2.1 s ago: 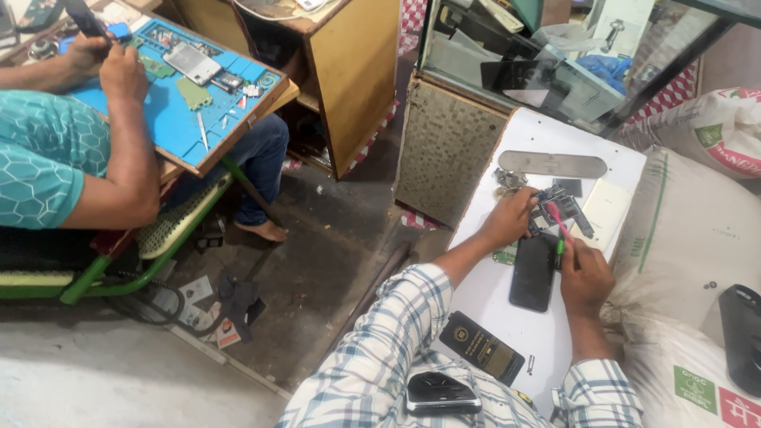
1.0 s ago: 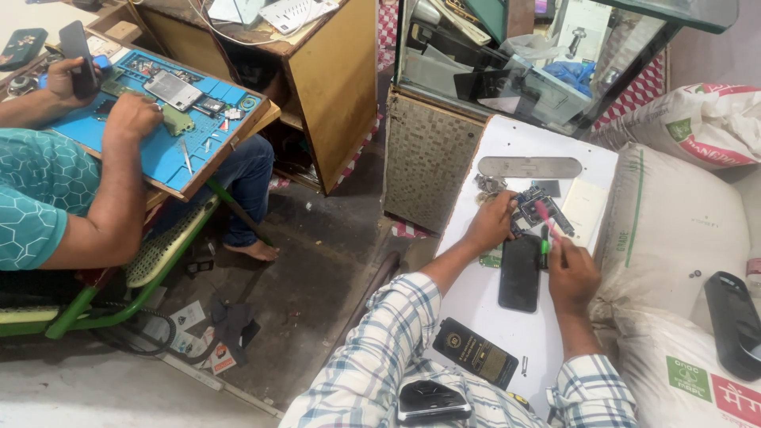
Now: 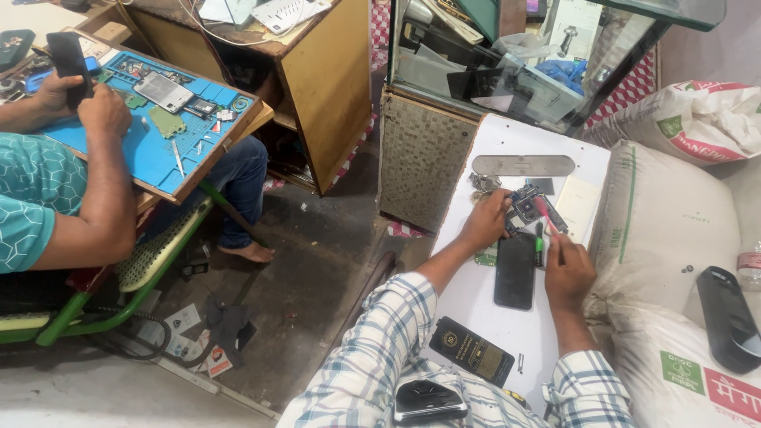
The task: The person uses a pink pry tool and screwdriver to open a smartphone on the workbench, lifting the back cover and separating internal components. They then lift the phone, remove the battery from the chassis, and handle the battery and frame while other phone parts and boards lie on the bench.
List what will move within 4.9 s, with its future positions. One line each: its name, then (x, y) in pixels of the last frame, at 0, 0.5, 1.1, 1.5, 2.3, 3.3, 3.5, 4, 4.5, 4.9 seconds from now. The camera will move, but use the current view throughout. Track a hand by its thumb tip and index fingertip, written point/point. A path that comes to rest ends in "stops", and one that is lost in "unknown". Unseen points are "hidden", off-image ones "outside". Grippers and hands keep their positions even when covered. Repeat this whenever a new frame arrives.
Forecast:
pink toothbrush: (548, 221) (541, 223) (544, 220) (539, 221) (545, 222) (559, 228) (591, 244) outside outside (579, 270)
blue circuit board: (530, 206) (529, 206) (530, 206) (529, 206) (545, 210) (544, 222) (550, 211) (551, 213) (551, 219) (546, 212)
left hand: (510, 199)/(512, 200) (511, 199)/(513, 199) (512, 199)/(514, 198) (511, 198)/(514, 199) (519, 200)/(521, 196) (534, 218)/(530, 224) (528, 199)/(533, 199) (524, 202)/(529, 205) (525, 207)/(527, 215) (523, 199)/(525, 200)
right hand: (553, 237)/(558, 231) (547, 239)/(552, 234) (550, 238)/(554, 233) (545, 239)/(550, 233) (555, 244)/(559, 237) (562, 241)/(563, 235) (583, 259)/(583, 251) outside outside/(470, 420) (589, 290)/(551, 279)

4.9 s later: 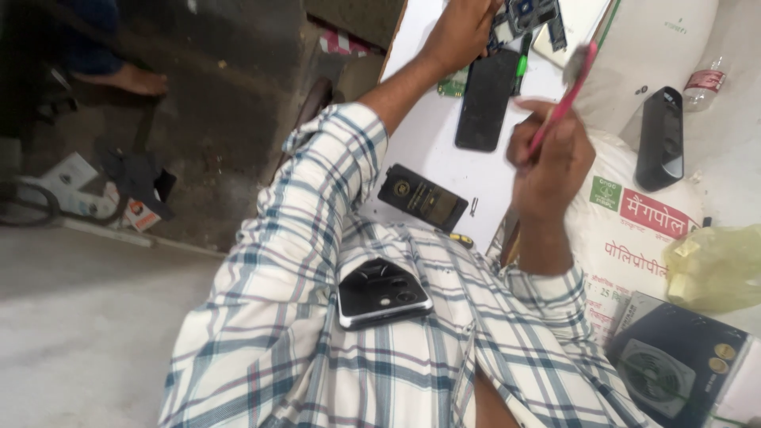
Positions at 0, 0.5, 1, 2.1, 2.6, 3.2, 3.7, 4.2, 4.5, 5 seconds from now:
pink toothbrush: (564, 101) (515, 41) (506, 49) (507, 35) (498, 39) (518, 36) (509, 34) stops
blue circuit board: (529, 17) (502, 19) stops
left hand: outside (472, 7)/(476, 5) (478, 6)/(479, 6) (476, 3)/(476, 1) stops
right hand: (570, 126)/(527, 113) (513, 76)/(522, 56) (510, 73)/(517, 56) (506, 65)/(515, 43) stops

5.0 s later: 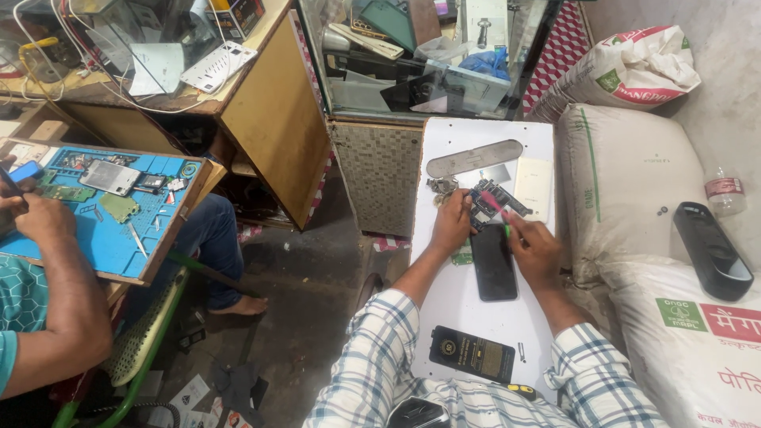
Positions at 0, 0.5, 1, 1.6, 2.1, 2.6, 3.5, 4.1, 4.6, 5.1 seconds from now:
pink toothbrush: (499, 209) (513, 205) (498, 211) (512, 204) (497, 211) (519, 200) (504, 210) (512, 206) stops
right hand: (512, 228)/(511, 212) (514, 226)/(516, 209) (511, 229)/(511, 213) (516, 225)/(517, 210) (512, 226)/(510, 213) (526, 220)/(527, 204) (517, 227)/(517, 212) stops

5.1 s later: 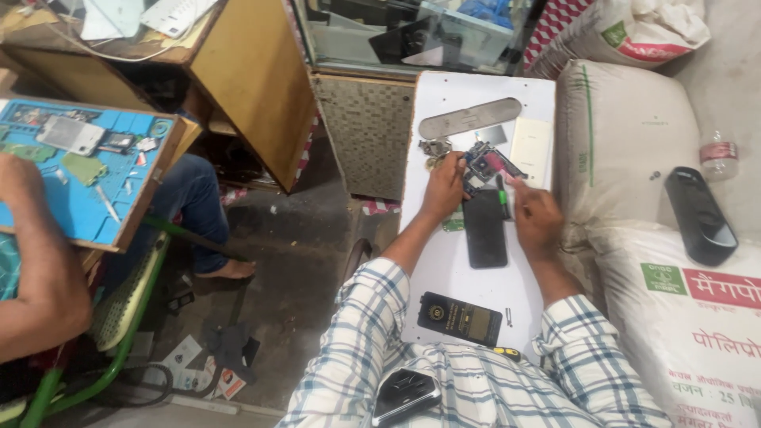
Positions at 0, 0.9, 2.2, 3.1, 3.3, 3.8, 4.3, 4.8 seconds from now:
pink toothbrush: (505, 175) (505, 172) (511, 168) (506, 176) (533, 163) (515, 178) (545, 166) (539, 166)
blue circuit board: (486, 164) (494, 159) (495, 159) (495, 159) (496, 158) (482, 167) (484, 159) (425, 191)
left hand: (464, 158)/(467, 158) (472, 153)/(474, 155) (473, 153)/(476, 155) (474, 153)/(475, 154) (474, 154)/(477, 156) (461, 160)/(465, 162) (457, 154)/(466, 154) (404, 194)/(410, 189)
right hand: (514, 194)/(515, 179) (516, 190)/(515, 177) (518, 189)/(518, 177) (516, 191)/(515, 178) (535, 183)/(534, 169) (521, 193)/(526, 176) (545, 190)/(550, 177) (540, 194)/(544, 178)

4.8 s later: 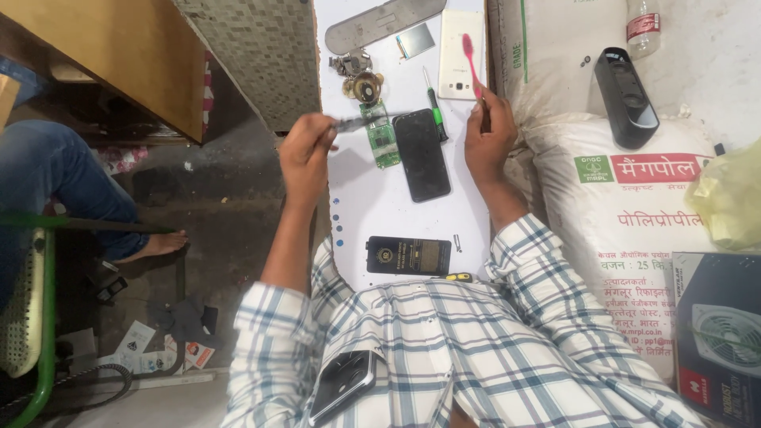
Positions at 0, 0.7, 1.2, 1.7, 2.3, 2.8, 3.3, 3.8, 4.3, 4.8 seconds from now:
pink toothbrush: (473, 71) (445, 68) (431, 74) (437, 84) (435, 83) (420, 93) (452, 85) (418, 205) stops
blue circuit board: (354, 122) (413, 186) (415, 192) (415, 197) (413, 231) (408, 246) stops
left hand: (331, 129)/(337, 122) (396, 213)/(407, 198) (394, 218)/(402, 205) (398, 224)/(397, 212) (396, 221)/(390, 210) (393, 215)/(388, 203) (389, 209)/(388, 199) (388, 208)/(386, 196) (395, 217)/(404, 198) (370, 204)/(369, 192)
right hand: (477, 104)/(479, 85) (459, 89)/(459, 64) (445, 100)/(447, 78) (457, 111)/(459, 92) (448, 81)/(477, 48) (434, 83)/(480, 28) (454, 63)/(461, 34) (469, 62)/(440, 35) (485, 58)/(441, 38) (486, 74)/(446, 58)

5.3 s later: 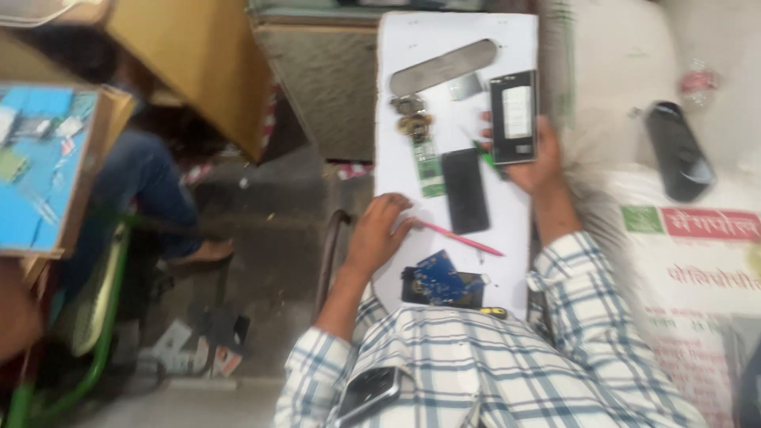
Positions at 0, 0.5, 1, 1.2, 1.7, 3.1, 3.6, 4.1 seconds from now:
white-backed smartphone: (514, 117) (523, 111) (522, 116) (504, 128) (499, 126) (447, 97) (466, 94) (465, 93)
left hand: (414, 221)/(407, 207) (392, 208)/(387, 200) (403, 193)/(401, 185) (457, 159)/(445, 127) (503, 129)/(473, 87) (437, 88)/(417, 68) (481, 97)/(439, 59) (484, 103)/(434, 53)
right hand: (544, 115)/(500, 103) (548, 109)/(514, 94) (535, 125)/(516, 100) (508, 140)/(499, 123) (493, 147)/(494, 133) (488, 140)/(484, 128) (497, 126)/(494, 112) (497, 127)/(489, 113)

